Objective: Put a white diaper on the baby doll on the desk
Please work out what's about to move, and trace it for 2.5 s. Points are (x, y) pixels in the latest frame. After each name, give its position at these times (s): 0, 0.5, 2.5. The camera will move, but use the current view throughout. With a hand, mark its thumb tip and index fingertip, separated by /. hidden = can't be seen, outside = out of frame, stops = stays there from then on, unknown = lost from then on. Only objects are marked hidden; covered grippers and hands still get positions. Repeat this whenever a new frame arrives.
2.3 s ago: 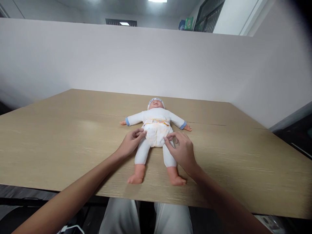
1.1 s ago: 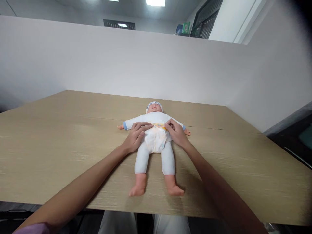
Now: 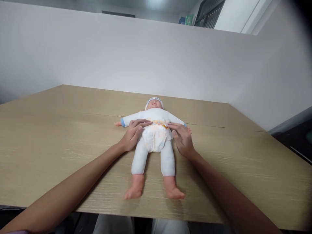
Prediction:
baby doll in white outfit: (155, 125) (155, 125) outside
white diaper: (156, 137) (154, 136) outside
right hand: (174, 131)/(167, 126) (168, 138)/(161, 125) outside

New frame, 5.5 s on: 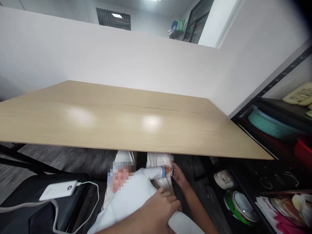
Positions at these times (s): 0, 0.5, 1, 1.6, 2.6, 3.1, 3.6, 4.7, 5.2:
baby doll in white outfit: (141, 201) (141, 203) (141, 203) (141, 204) (141, 203) (141, 202) (143, 213) (150, 143) (150, 114)

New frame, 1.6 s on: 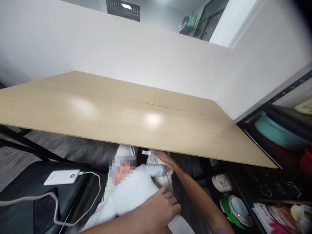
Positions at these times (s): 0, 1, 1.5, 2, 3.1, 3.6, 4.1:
baby doll in white outfit: (141, 198) (142, 198) (143, 197) (148, 209) (155, 140) (155, 111) (156, 101)
right hand: (152, 152)/(150, 150) (165, 153)/(164, 151) (152, 175)/(147, 167) (161, 176)/(156, 163) (176, 136)/(177, 134) (172, 113)/(172, 112) (172, 106)/(174, 104)

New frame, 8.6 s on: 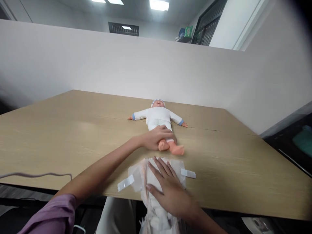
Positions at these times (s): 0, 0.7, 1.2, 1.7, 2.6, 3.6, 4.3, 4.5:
baby doll in white outfit: (159, 122) (156, 113) (156, 118) (158, 120) (158, 121) (157, 132) stops
white diaper: (160, 194) (157, 143) (157, 141) (157, 142) (157, 142) (157, 142) (158, 122) (157, 124)
left hand: (167, 148)/(175, 143) (166, 111)/(168, 104) (167, 127)/(168, 118) (147, 146)/(151, 135) (138, 150)/(149, 142) (148, 150)/(149, 145) (156, 109)/(154, 112) (155, 110)/(154, 116)
right hand: (149, 186)/(148, 164) (155, 118)/(149, 117) (167, 130)/(170, 126) (176, 144)/(169, 136) (177, 145)/(168, 144) (166, 157)/(164, 142) (166, 113)/(163, 115) (164, 115)/(162, 117)

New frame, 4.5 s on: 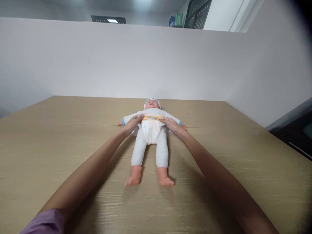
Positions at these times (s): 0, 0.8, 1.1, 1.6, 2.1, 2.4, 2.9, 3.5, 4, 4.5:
white diaper: (152, 129) (156, 149) (154, 149) (154, 150) (156, 152) (152, 149) (148, 151) (149, 154) (151, 152) (152, 152)
left hand: (147, 115)/(147, 120) (162, 135)/(161, 133) (171, 144)/(166, 135) (169, 144)/(166, 134) (167, 142)/(163, 127) (135, 140)/(134, 136) (129, 148)/(124, 150) (140, 133)/(136, 141) (139, 135)/(141, 135) (142, 140)/(142, 135)
right hand: (159, 118)/(157, 120) (178, 145)/(181, 144) (177, 145)/(183, 148) (165, 134)/(168, 139) (167, 152)/(161, 137) (168, 151)/(162, 136) (139, 138)/(146, 138) (139, 139)/(147, 139) (146, 134)/(148, 139) (145, 133)/(151, 140)

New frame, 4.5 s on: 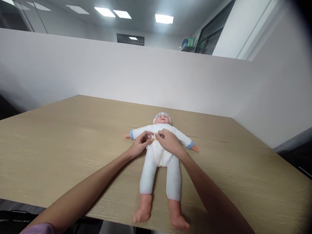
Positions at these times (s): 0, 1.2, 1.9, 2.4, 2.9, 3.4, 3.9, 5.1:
white diaper: (161, 152) (162, 152) (164, 150) (164, 152) (161, 146) (162, 145) (162, 147) (161, 149)
left hand: (154, 139)/(154, 136) (152, 141)/(157, 137) (154, 145)/(163, 138) (156, 172)/(153, 172) (158, 156)/(152, 160) (157, 156)/(154, 158) (157, 153)/(150, 148) (159, 156)/(158, 153)
right hand: (157, 134)/(162, 141) (160, 134)/(161, 132) (175, 151)/(170, 138) (173, 173)/(171, 170) (166, 160)/(166, 161) (164, 166)/(164, 159) (168, 157)/(173, 152) (166, 156)/(165, 159)

